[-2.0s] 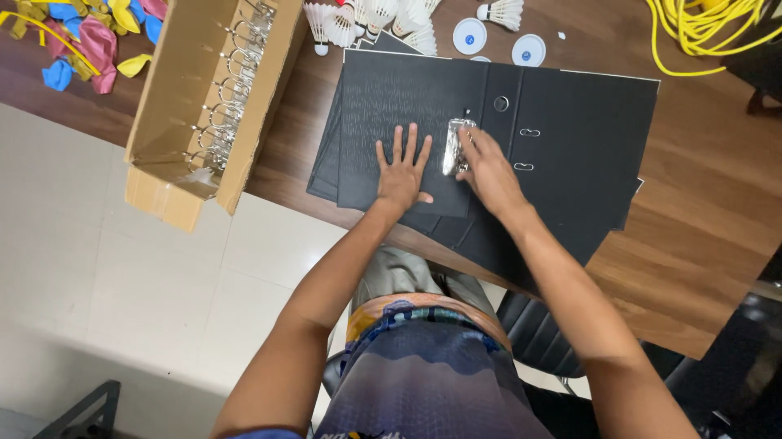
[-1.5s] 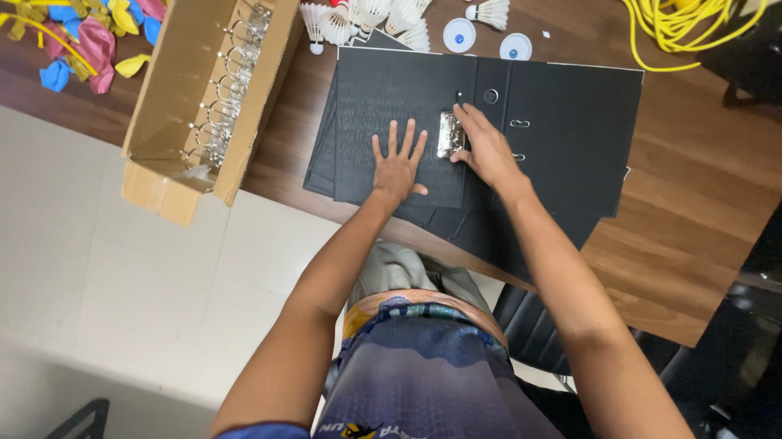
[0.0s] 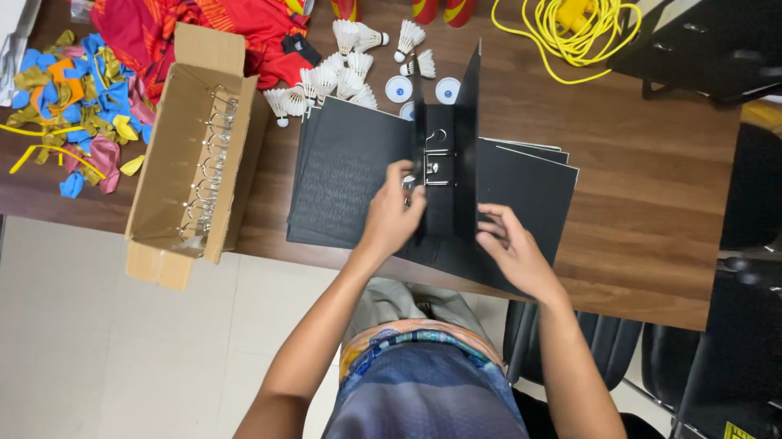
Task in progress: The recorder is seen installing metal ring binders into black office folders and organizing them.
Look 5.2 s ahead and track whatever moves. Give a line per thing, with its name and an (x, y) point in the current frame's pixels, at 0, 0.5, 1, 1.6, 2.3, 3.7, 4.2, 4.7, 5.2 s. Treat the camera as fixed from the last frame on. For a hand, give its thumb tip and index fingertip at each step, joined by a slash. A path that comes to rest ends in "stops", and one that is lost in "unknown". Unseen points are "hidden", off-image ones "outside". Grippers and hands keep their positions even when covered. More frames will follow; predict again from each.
black lever arch folder: (446, 152) (443, 151) (401, 178) (366, 244) (172, 304) outside outside outside outside
bunch of pens, pencils, scissors and purple lanyard: hidden hidden hidden hidden outside outside outside outside (24, 112)
left hand: (424, 189)/(411, 168) (428, 191)/(417, 166) (349, 213)/(344, 189) (289, 350)/(281, 325) (95, 392)/(93, 366) outside outside outside outside
right hand: (483, 234)/(488, 211) (444, 240)/(442, 208) (484, 216)/(486, 201) (425, 285)/(427, 235) (242, 346)/(258, 290) (75, 151)/(83, 162) (101, 113)/(108, 125) (11, 135)/(22, 103) (27, 129)/(24, 98)

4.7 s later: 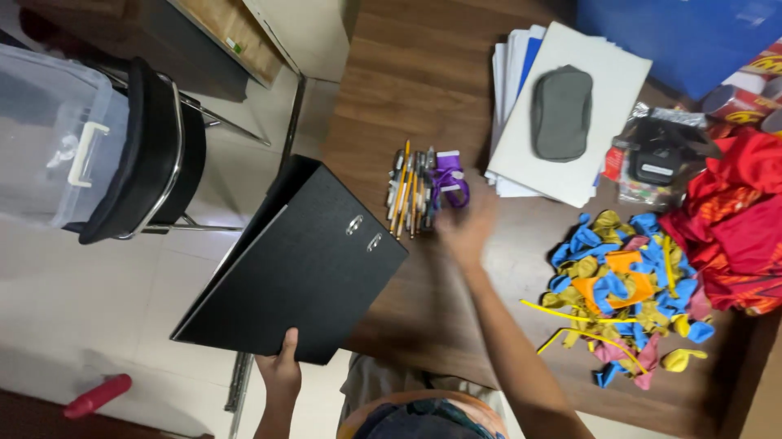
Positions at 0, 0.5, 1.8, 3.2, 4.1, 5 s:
black lever arch folder: (293, 266) (277, 303) (352, 212) outside outside outside
bunch of pens, pencils, scissors and purple lanyard: (422, 189) (472, 191) (469, 182) (469, 182) hidden hidden
left hand: (293, 329)/(283, 315) (281, 367)/(257, 359) (342, 285)/(337, 278) (420, 412)/(439, 388) outside outside
right hand: (447, 211)/(486, 190) (441, 186)/(468, 159) (387, 265)/(399, 238) outside outside outside

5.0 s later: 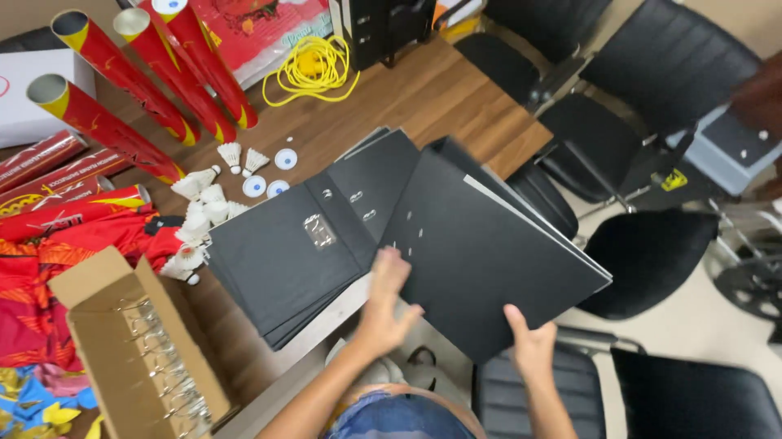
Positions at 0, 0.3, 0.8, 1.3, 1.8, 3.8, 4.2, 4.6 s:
black lever arch folder: (483, 250) (497, 222) (535, 107) (517, 11) (495, 13) (388, 89) stops
metal ring binder mechanism: hidden hidden (485, 150) (468, 97) (454, 54) hidden hidden hidden
left hand: (422, 311)/(406, 264) (428, 264)/(417, 214) (485, 166)/(461, 130) (482, 80)/(461, 49) (469, 72)/(438, 49) unknown
right hand: (511, 309)/(518, 296) (548, 250)/(552, 232) (531, 161)/(545, 144) (502, 76)/(518, 50) (507, 80)/(516, 58) (373, 304)/(371, 310) (342, 296)/(338, 299) (222, 298)/(221, 296)

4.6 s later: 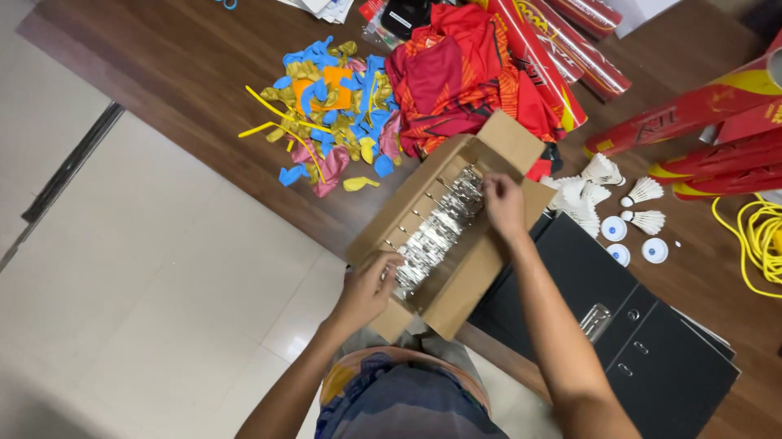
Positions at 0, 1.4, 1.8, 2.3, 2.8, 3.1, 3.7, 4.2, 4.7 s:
metal ring binder mechanism: hidden (447, 241) (439, 250) (418, 255) (446, 324) (530, 344) (581, 374) (592, 335) (598, 327)
left hand: (392, 272)/(398, 261) (442, 248)/(452, 243) (426, 256)/(437, 247) (405, 258)/(414, 248) (448, 307)/(444, 311) (521, 338)/(515, 341) (549, 381)/(551, 371) (536, 340)/(570, 301) (532, 338)/(568, 301)
right hand: (488, 185)/(488, 180) (492, 256)/(503, 225) (491, 260)/(462, 244) (472, 257)/(442, 241) (481, 377)/(458, 357) (526, 416)/(522, 403) (590, 394)/(584, 401) (571, 350)/(567, 355) (588, 334)/(582, 340)

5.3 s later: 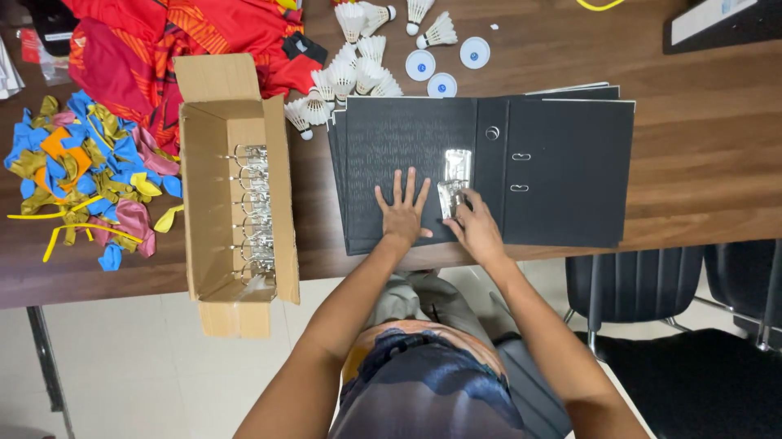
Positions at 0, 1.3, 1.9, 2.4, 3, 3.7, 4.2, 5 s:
black lever arch folder: (489, 171) (489, 171) (489, 171) (489, 171) (494, 163) (514, 185) (446, 168) (442, 184)
metal ring binder mechanism: (456, 189) (457, 197) (456, 189) (456, 176) (465, 163) (501, 196) hidden hidden
left hand: (431, 235)/(427, 177) (433, 235)/(428, 177) (429, 234)/(426, 176) (428, 235)/(426, 177) (388, 215)/(358, 188) (400, 236)/(385, 225) (390, 245)/(374, 216) (383, 241)/(367, 209)
right hand: (448, 217)/(458, 215) (444, 227)/(453, 228) (443, 222)/(452, 225) (446, 200)/(455, 203) (589, 207)/(619, 205) (602, 261)/(621, 248) (434, 256)/(444, 231) (521, 203)/(525, 193)

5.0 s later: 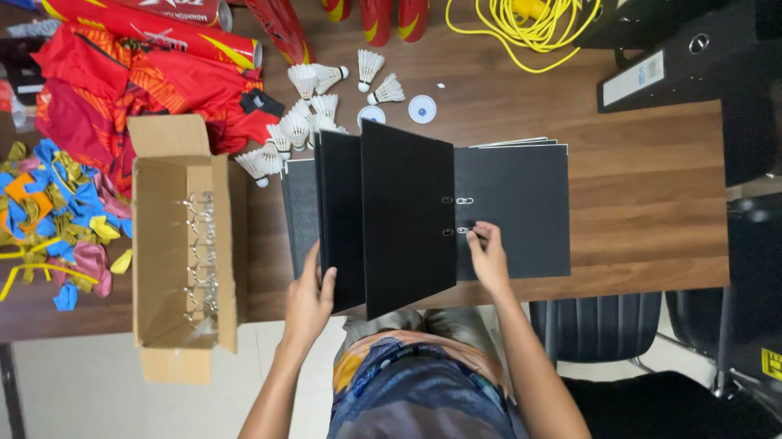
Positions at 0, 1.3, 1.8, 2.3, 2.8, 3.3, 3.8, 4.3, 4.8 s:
black lever arch folder: (389, 217) (446, 220) (596, 224) (613, 242) (594, 231) (596, 230) (596, 229) (715, 207) outside
left hand: (332, 269)/(317, 240) (376, 277)/(356, 242) (512, 231)/(503, 205) (546, 239)/(525, 212) (543, 223)/(522, 216) (533, 213)/(525, 199) (548, 233)/(535, 196) (627, 283)/(650, 266) (700, 243)/(711, 171)
right hand: (467, 233)/(472, 224) (509, 237)/(491, 231) (648, 263)/(636, 250) (706, 279)/(680, 255) (673, 268)/(637, 256) (673, 267)/(661, 240) (676, 258)/(667, 232) (680, 295)/(717, 263) outside

